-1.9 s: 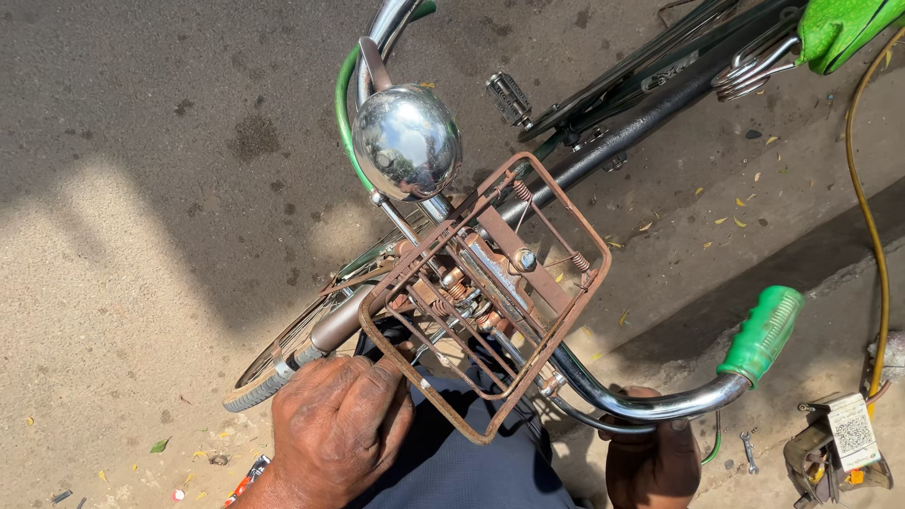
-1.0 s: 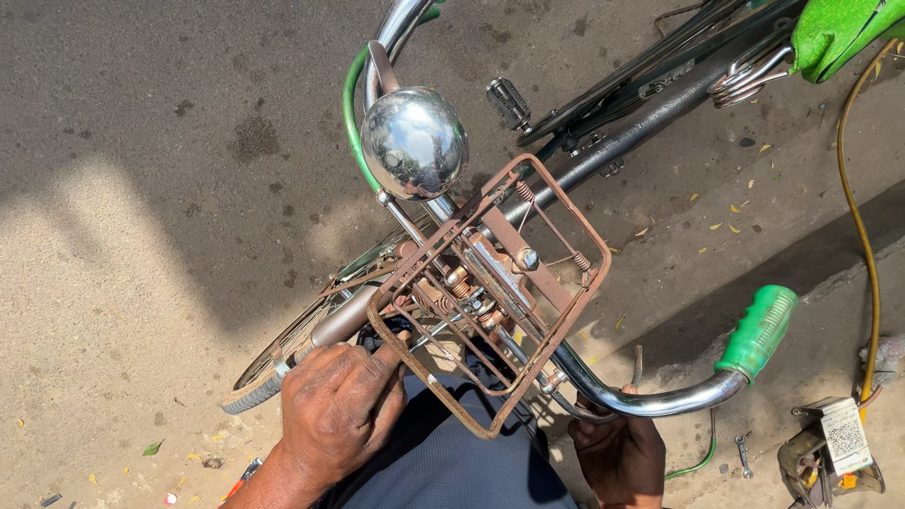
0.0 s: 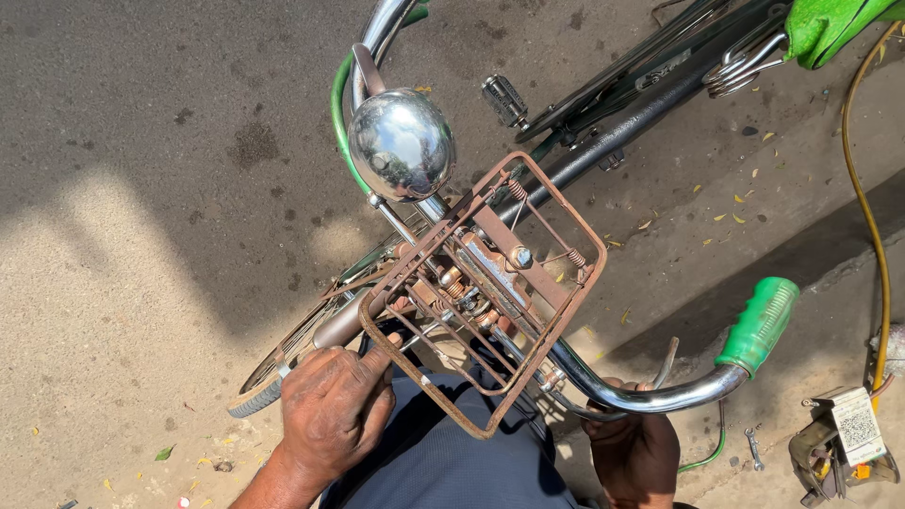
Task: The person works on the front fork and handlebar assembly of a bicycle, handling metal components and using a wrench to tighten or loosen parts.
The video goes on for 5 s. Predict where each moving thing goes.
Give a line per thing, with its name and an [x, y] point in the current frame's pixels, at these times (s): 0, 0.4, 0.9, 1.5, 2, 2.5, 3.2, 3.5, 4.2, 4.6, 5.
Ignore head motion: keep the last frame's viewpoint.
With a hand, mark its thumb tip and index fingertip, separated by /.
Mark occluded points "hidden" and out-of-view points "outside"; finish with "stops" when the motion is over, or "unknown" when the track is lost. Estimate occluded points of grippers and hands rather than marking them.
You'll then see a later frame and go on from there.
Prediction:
small steel wrench: [428, 329] [438, 326] [435, 313] [434, 327] [439, 329] [443, 303] [437, 332] [451, 336] [456, 310] [450, 339] [456, 325]
curved metal brake lever: [598, 416] [600, 417] [608, 406] [605, 409] [603, 415] [597, 408] [604, 401] [598, 397] [589, 401] stops
left hand: [388, 377]/[392, 347] [412, 367]/[408, 343] [396, 360]/[400, 323] [417, 379]/[400, 361] [424, 375]/[421, 339] [425, 330]/[434, 316] [413, 381]/[411, 357] [424, 386]/[424, 347] [425, 339]/[439, 311] [419, 391]/[422, 358] [422, 367]/[437, 331]
right hand: [649, 388]/[611, 385] [648, 392]/[609, 384] [649, 388]/[619, 373] [654, 390]/[621, 376] [654, 397]/[614, 383] [639, 383]/[614, 388] [643, 367]/[628, 347] [633, 360]/[615, 343] [616, 360]/[592, 350] [622, 362]/[599, 347] [621, 358]/[598, 346]

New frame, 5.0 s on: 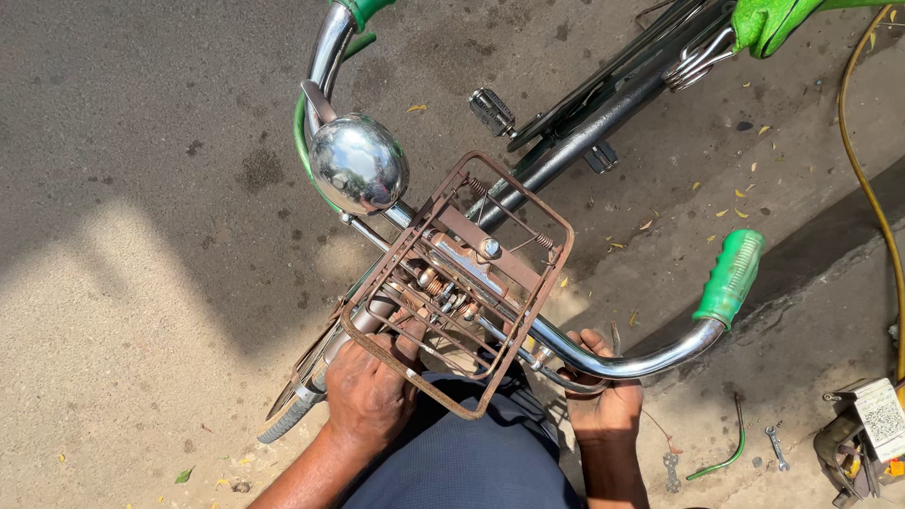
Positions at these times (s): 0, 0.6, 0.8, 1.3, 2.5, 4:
left hand: [410, 353]/[421, 318] [422, 369]/[419, 321] [416, 375]/[421, 322] [409, 362]/[407, 322] [415, 363]/[412, 329] [410, 316]/[416, 287]

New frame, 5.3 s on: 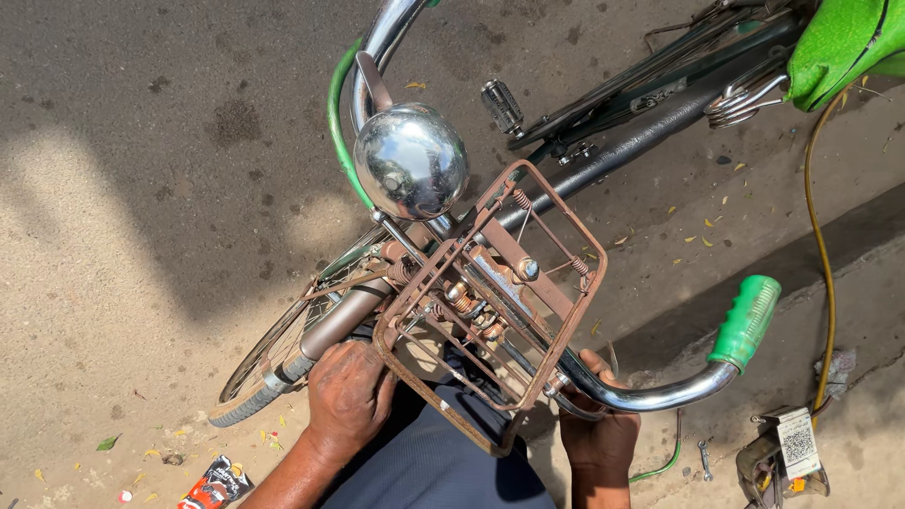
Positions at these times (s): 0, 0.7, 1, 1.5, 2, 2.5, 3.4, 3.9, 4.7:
small steel wrench: [455, 324] [475, 322] [450, 317] [464, 345] [450, 329] [454, 347] [453, 331] [454, 349] [433, 330]
left hand: [399, 363]/[398, 330] [445, 387]/[451, 339] [412, 349]/[416, 321] [445, 404]/[443, 354] [431, 355]/[428, 340] [426, 408]/[425, 366] [423, 356]/[435, 334] [425, 403]/[428, 361] [388, 392]/[394, 353]
right hand: [609, 372]/[587, 355] [612, 365]/[588, 349] [609, 367]/[587, 352] [605, 370]/[587, 356] [609, 370]/[590, 355] [631, 347]/[606, 338] [612, 352]/[591, 341] [615, 350]/[598, 341] [636, 350]/[618, 337]

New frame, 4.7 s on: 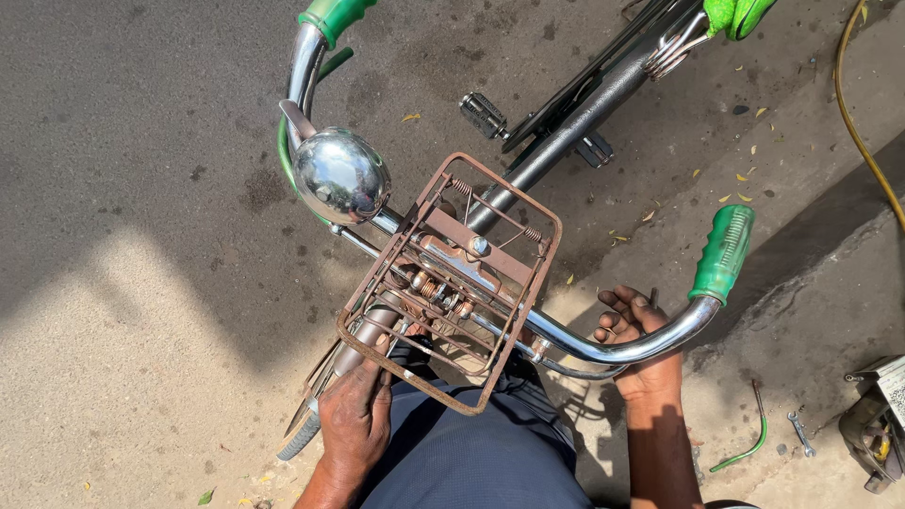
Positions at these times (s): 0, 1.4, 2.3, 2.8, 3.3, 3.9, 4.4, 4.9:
small steel wrench: [419, 317] [425, 332] [433, 305] [424, 325] [434, 321] [424, 325] [440, 319] [428, 329]
left hand: [388, 379]/[383, 341] [409, 372]/[406, 347] [399, 343]/[396, 308] [411, 375]/[402, 337] [421, 392]/[413, 340] [399, 379]/[395, 347] [422, 381]/[419, 328] [407, 381]/[402, 347]
right hand: [638, 304]/[620, 296] [672, 294]/[658, 286] [641, 301]/[640, 281] stops

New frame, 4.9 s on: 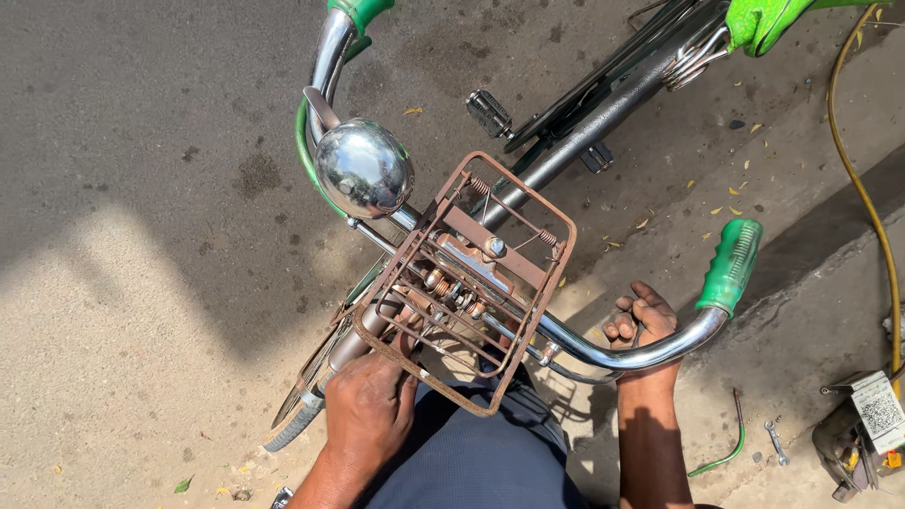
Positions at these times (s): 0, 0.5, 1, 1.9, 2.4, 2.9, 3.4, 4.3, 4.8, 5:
small steel wrench: [436, 324] [447, 315] [443, 315] [444, 325] [440, 312] [449, 315] [449, 313] [409, 330] [437, 327] [445, 329]
left hand: [411, 375]/[409, 340] [426, 341]/[430, 309] [427, 352]/[428, 316] [422, 380]/[417, 343] [419, 341]/[432, 313] [442, 351]/[442, 324] [433, 348]/[432, 313] [383, 360]/[375, 342] [416, 383]/[406, 363] [429, 381]/[422, 343]

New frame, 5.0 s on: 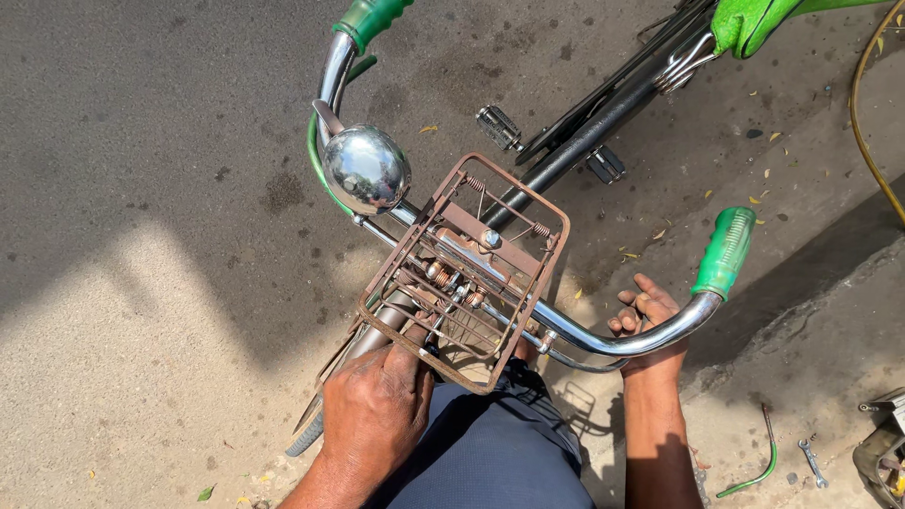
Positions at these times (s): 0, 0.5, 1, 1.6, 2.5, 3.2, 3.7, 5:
small steel wrench: [444, 317] [444, 302] [454, 310] [443, 304] [447, 316] [452, 300] [448, 310] [445, 314]
curved metal brake lever: [598, 369] [599, 366] [605, 366] [604, 363] hidden [609, 350] [612, 353] [608, 357]
left hand: [429, 366]/[423, 329] [427, 341]/[429, 318] [442, 365]/[434, 330] [423, 351]/[420, 325] [444, 341]/[440, 333] [436, 336]/[440, 313] [430, 351]/[424, 342] [425, 346]/[422, 327]
right hand: [644, 298]/[643, 279] [647, 298]/[644, 277] [647, 296]/[646, 276] [650, 294]/[649, 273] [672, 284]/[677, 265] [651, 287]/[650, 264] stops

